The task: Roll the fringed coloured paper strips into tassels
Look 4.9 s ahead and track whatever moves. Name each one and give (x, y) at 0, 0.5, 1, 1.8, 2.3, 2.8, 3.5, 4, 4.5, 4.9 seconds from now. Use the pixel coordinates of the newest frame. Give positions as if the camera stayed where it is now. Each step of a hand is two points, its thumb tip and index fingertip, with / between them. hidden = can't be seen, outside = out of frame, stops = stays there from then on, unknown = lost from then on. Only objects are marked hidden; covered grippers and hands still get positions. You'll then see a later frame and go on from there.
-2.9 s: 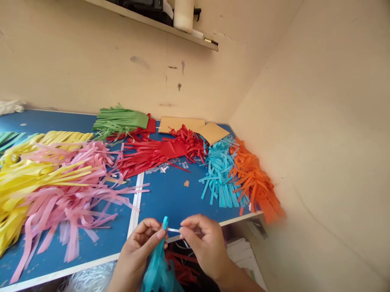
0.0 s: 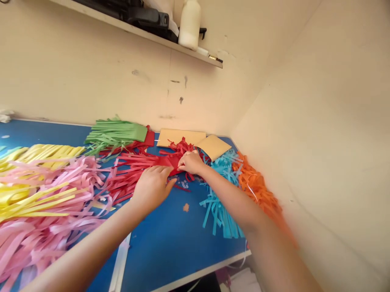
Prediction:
red fringed paper strip: (169, 163) (165, 161) (115, 127) (178, 229) (177, 233) (178, 232) (179, 231) (178, 227) (188, 226) (181, 228)
left hand: (174, 179)/(172, 171) (157, 157)/(161, 158) (96, 140)/(96, 123) (165, 258)/(176, 241) (155, 228)/(164, 225) (167, 286)/(177, 257) (167, 233)/(161, 237) (163, 224)/(157, 230) (165, 228)/(169, 228) (162, 237)/(167, 232)
right hand: (178, 166)/(180, 167) (159, 175)/(159, 163) (188, 151)/(178, 153) (192, 240)/(191, 220) (187, 243)/(177, 239) (181, 256)/(175, 254) (188, 226)/(193, 234) (187, 223)/(193, 230) (199, 219)/(196, 215) (196, 236)/(188, 229)

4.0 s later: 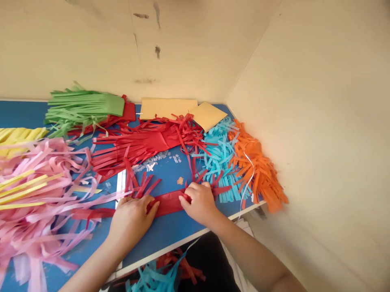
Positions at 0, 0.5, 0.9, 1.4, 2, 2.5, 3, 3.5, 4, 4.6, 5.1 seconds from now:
red fringed paper strip: (169, 202) (178, 200) (170, 200) (169, 197) (169, 196) (169, 194) (169, 197) stops
left hand: (156, 199)/(152, 205) (158, 204)/(162, 203) (155, 212)/(161, 206) (155, 204)/(156, 204) (156, 197)/(148, 204) (165, 203)/(164, 200) (154, 205)/(154, 204) (153, 201)/(150, 205) (166, 201)/(167, 199) (148, 210)/(153, 206) (154, 204)/(150, 206)
right hand: (181, 195)/(188, 201) (193, 191)/(190, 187) (191, 206)/(182, 201) (181, 199)/(183, 196) (181, 189)/(189, 191) (176, 191)/(178, 194) (181, 191)/(184, 193) (185, 188)/(187, 187) (176, 193)/(179, 193) (185, 193)/(186, 194) (185, 190)/(188, 191)

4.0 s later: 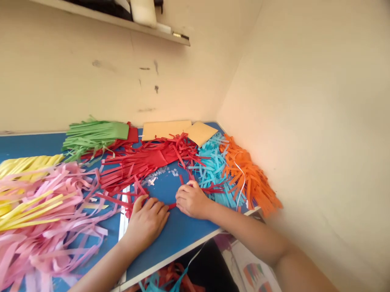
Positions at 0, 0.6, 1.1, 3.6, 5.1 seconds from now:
red fringed paper strip: (172, 206) (170, 209) (172, 209) (161, 268) (161, 290)
left hand: (167, 210)/(168, 209) (151, 220)/(155, 217) (156, 214)/(153, 218) (156, 248)/(161, 246) (173, 277)/(174, 267)
right hand: (176, 203)/(178, 204) (184, 203)/(186, 205) (184, 201)/(187, 202) (175, 191)/(172, 194) (174, 263)/(176, 266)

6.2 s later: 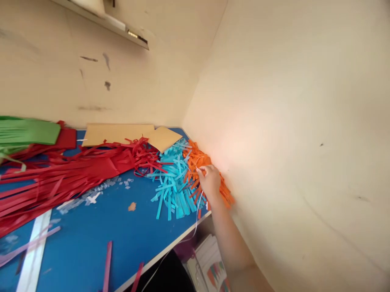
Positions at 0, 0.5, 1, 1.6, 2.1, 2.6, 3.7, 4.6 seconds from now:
thin white ribbon: (200, 193) (136, 239) (101, 283) outside (176, 221) (212, 183) stops
right hand: (195, 172)/(195, 175) (136, 268)/(138, 266) outside outside unknown

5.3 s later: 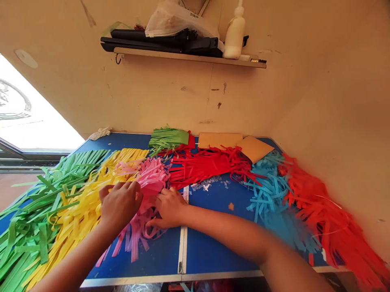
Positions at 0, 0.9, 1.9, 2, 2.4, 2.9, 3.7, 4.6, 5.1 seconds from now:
pink fringed paper strip: (145, 187) hidden (222, 224) (225, 218) (217, 231) (219, 224) (220, 222) (228, 218) (223, 221)
right hand: (144, 225)/(150, 200) (138, 227)/(148, 208) (263, 243)/(270, 218) (238, 251)/(230, 228) (231, 246)/(220, 233) (230, 238)/(232, 238) (233, 222)/(236, 226) (248, 223)/(244, 226) (234, 227)/(230, 230)

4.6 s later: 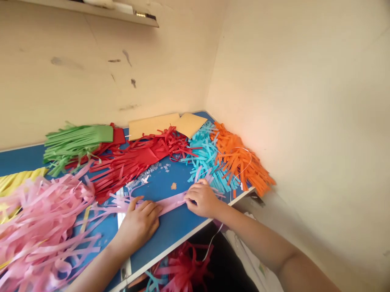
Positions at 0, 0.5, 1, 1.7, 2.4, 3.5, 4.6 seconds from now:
pink fringed paper strip: (172, 203) (167, 207) (168, 207) (173, 204) (168, 207) (167, 209) (160, 208)
left hand: (157, 214)/(164, 209) (154, 216)/(163, 213) (158, 210)/(154, 219) (157, 213)/(166, 208) (162, 211)/(164, 210) (151, 216)/(158, 214) (155, 209)/(159, 210)
right hand: (187, 198)/(186, 202) (174, 208)/(173, 212) (177, 202)/(183, 203) (181, 197)/(184, 200) (171, 205)/(175, 205) (175, 202)/(175, 202) (165, 206)/(168, 205)

